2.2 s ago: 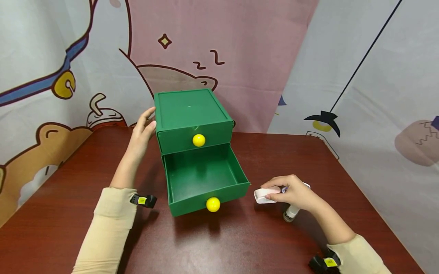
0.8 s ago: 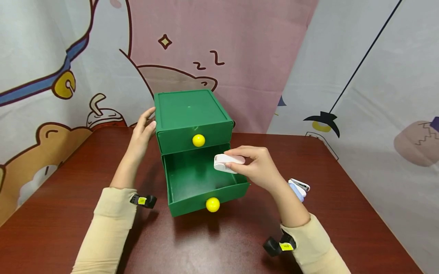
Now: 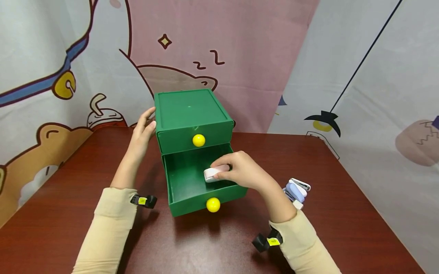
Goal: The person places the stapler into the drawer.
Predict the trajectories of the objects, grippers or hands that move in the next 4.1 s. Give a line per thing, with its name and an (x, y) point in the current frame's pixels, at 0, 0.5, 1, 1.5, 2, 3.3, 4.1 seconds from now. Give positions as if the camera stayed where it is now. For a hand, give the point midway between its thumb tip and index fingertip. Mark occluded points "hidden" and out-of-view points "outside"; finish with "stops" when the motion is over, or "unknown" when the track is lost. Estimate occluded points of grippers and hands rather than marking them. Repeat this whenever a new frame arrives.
light blue mini stapler: (294, 193) (294, 193) (294, 193) (294, 193) (294, 193) (293, 193) (284, 181)
right hand: (217, 174) (217, 177) (230, 167) (261, 168) (283, 172) (295, 190) (288, 176)

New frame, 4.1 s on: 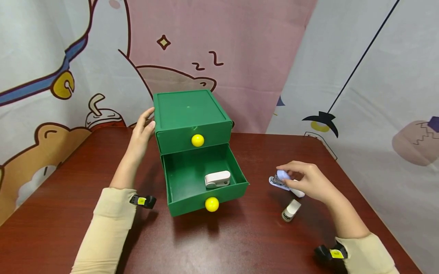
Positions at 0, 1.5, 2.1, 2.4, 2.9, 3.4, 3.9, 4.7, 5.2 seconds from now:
light blue mini stapler: (282, 180) (243, 159) (222, 155) (218, 157) (215, 163) stops
right hand: (286, 176) (249, 155) (227, 152) (220, 155) (216, 161) (216, 164) (218, 164) (242, 164) (267, 169)

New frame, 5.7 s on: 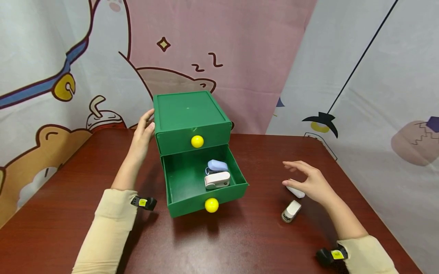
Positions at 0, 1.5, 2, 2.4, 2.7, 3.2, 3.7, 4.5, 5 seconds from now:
white mini stapler: (296, 190) (296, 187) (294, 182) (289, 177) (281, 174) (262, 171) (244, 170) (204, 173) (194, 180)
right hand: (288, 174) (298, 187) (296, 182) (292, 178) (284, 175) (266, 172) (247, 171) (206, 174) (197, 182)

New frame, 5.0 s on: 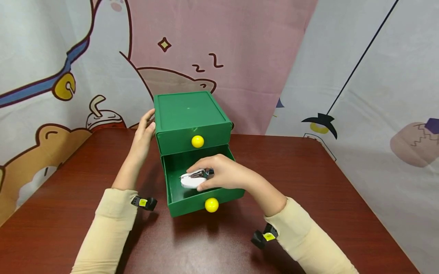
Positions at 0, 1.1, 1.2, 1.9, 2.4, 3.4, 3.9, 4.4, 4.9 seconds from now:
white mini stapler: (194, 180) (195, 191) stops
right hand: (197, 182) (199, 188) (199, 187) (213, 178) (241, 180) (283, 192) (292, 199) (296, 207) (295, 211)

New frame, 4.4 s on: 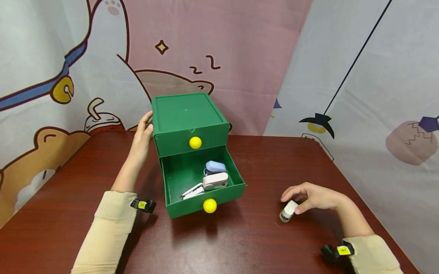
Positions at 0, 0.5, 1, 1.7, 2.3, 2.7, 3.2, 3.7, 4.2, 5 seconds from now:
cream and taupe mini stapler: (289, 211) (286, 210) (282, 198) (271, 179) (248, 169) (228, 167) (212, 174) (214, 199) (226, 218) (231, 229)
right hand: (294, 207) (293, 211) (288, 197) (276, 179) (256, 170) (235, 168) (221, 175) (221, 200) (232, 220) (235, 232)

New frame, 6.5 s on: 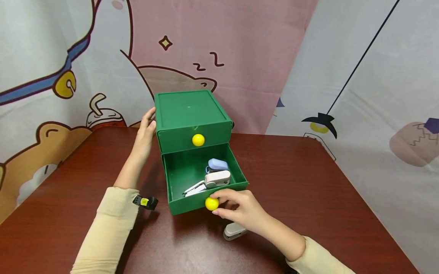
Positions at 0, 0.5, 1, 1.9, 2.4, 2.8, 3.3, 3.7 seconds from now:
green drawer with yellow knob: (204, 182) (201, 174) (198, 162) (196, 158) stops
green drawer with yellow knob: hidden hidden (194, 177) (194, 177) (195, 176) (198, 184) (200, 189) (201, 189)
right hand: (218, 207) (210, 193) (205, 169) (206, 174) (202, 180) (207, 194) (216, 203) (237, 224)

